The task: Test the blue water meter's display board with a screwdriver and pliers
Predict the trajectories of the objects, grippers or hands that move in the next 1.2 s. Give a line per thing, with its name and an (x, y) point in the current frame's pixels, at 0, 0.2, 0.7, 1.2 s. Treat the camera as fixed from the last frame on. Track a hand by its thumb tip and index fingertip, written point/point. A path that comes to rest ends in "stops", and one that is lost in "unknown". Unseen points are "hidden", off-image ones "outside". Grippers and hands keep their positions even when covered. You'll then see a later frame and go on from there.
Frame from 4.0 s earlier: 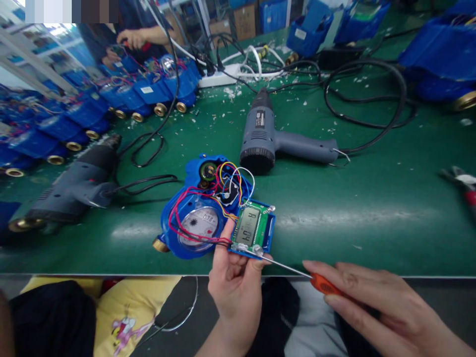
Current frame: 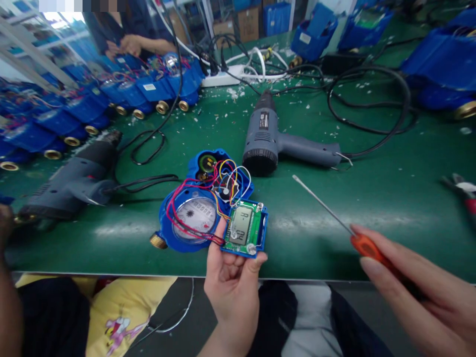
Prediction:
orange-handled screwdriver: (361, 243) (346, 216) (364, 211) (364, 211)
left hand: (264, 247)/(223, 221) (263, 248)/(223, 222) (260, 252)/(231, 228) (263, 251)/(229, 226)
right hand: (366, 267)/(354, 235) (355, 228)/(345, 206) (236, 230)/(236, 236) (256, 232)/(252, 245)

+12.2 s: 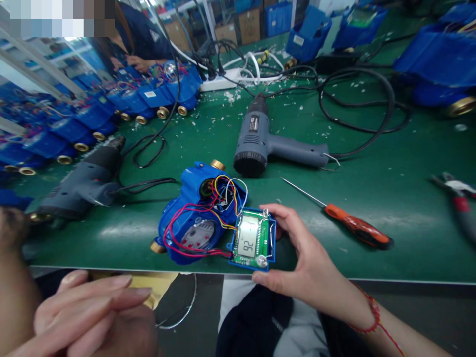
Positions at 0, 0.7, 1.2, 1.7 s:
blue water meter body: (195, 218) (198, 213) (182, 251) (194, 250)
green LCD display board in blue holder: (253, 239) (245, 232) (178, 240) (185, 238)
right hand: (253, 274)/(261, 212) (249, 260)/(252, 203) (195, 284)/(172, 186) (185, 199)/(185, 192)

